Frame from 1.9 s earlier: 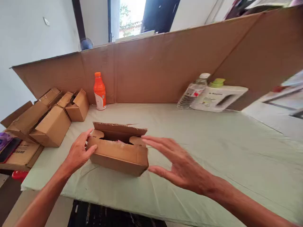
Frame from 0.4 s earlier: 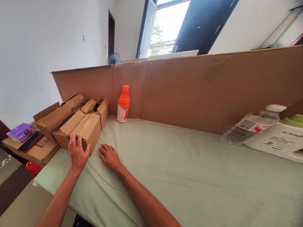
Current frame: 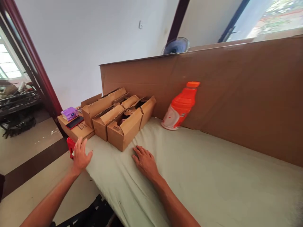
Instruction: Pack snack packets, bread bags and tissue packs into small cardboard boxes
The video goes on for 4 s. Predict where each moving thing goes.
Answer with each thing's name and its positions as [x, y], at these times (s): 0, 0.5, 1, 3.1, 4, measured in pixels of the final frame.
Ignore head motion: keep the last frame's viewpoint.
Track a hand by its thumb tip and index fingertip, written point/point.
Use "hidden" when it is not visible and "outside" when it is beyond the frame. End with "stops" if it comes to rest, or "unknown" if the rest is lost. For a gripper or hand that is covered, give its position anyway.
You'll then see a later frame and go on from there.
white snack packet: hidden hidden hidden [199, 114] [197, 143]
red and white snack packet: hidden hidden hidden [130, 121] [124, 117]
left hand: [90, 150]/[88, 140] [98, 139]/[100, 133] [127, 133]/[124, 122] [126, 135]/[120, 123] [126, 136]/[118, 124]
right hand: [134, 155]/[132, 149] [136, 155]/[134, 149] [136, 154]/[133, 148] [210, 105]/[213, 117] [136, 106]/[136, 108]

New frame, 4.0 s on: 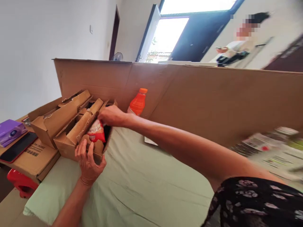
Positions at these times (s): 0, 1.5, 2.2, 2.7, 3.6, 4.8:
small oblong cardboard box: [95, 140] [98, 138] [97, 136] [96, 134] [100, 137] [101, 142]
red and white snack packet: [97, 131] [168, 133] [168, 133] [168, 133] [168, 133] hidden
silver and red snack packet: hidden hidden [107, 104] [157, 103] [154, 126] [154, 126]
right hand: [107, 116]/[106, 118] [106, 118]/[105, 114] [114, 97]/[112, 99] [167, 90]/[162, 91] [131, 110]/[128, 113] [77, 124]/[78, 127]

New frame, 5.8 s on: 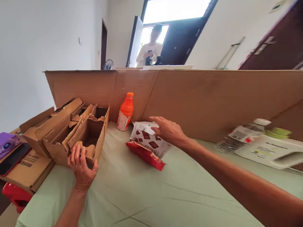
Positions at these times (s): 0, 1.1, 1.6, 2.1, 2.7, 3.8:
small oblong cardboard box: [88, 140] [92, 144] [92, 144] [92, 145] [94, 144] [90, 139]
purple tissue pack: hidden [85, 121] [88, 118] [85, 121] [84, 119] [127, 141]
left hand: [94, 157]/[84, 147] [95, 163]/[89, 151] [94, 162]/[89, 150] [95, 162]/[89, 150] [95, 161]/[89, 150] [95, 158]/[87, 148]
right hand: [149, 125]/[143, 121] [82, 120]/[83, 118] [84, 121]/[83, 121] [83, 123]/[83, 121] [83, 122]/[81, 120] [133, 124]/[123, 123]

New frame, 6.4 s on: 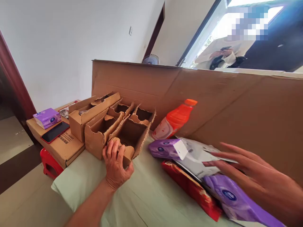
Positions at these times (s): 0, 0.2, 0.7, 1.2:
small oblong cardboard box: [129, 140] [126, 143] [127, 144] [125, 147]
left hand: [128, 160]/[124, 146] [128, 161]/[124, 147] [131, 161]/[125, 147] [134, 164]/[126, 149]
right hand: [211, 162]/[202, 157] [126, 122]/[118, 116] [95, 118]/[87, 110] [92, 121]/[84, 117]

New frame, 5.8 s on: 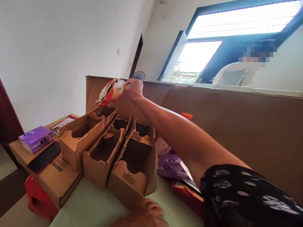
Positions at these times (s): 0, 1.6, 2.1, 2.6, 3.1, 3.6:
small oblong cardboard box: [134, 170] [134, 170] [134, 170] [134, 170] [138, 166] outside
red and clear bread bag: [111, 92] outside stops
right hand: [126, 87]/[122, 87] outside unknown

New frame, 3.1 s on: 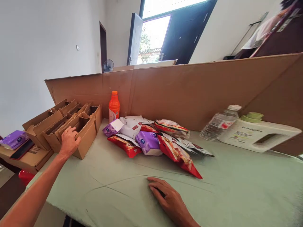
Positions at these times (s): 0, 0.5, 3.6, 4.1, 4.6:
small oblong cardboard box: [80, 134] [112, 192] [146, 166] [148, 174] [149, 184]
red and clear bread bag: [172, 129] [172, 129] outside [161, 138] [150, 160]
left hand: [79, 137]/[80, 138] [75, 195]/[81, 194] unknown
right hand: [150, 186]/[147, 188] [149, 189]/[143, 187] outside [181, 151]/[184, 166] [170, 160]/[179, 171]

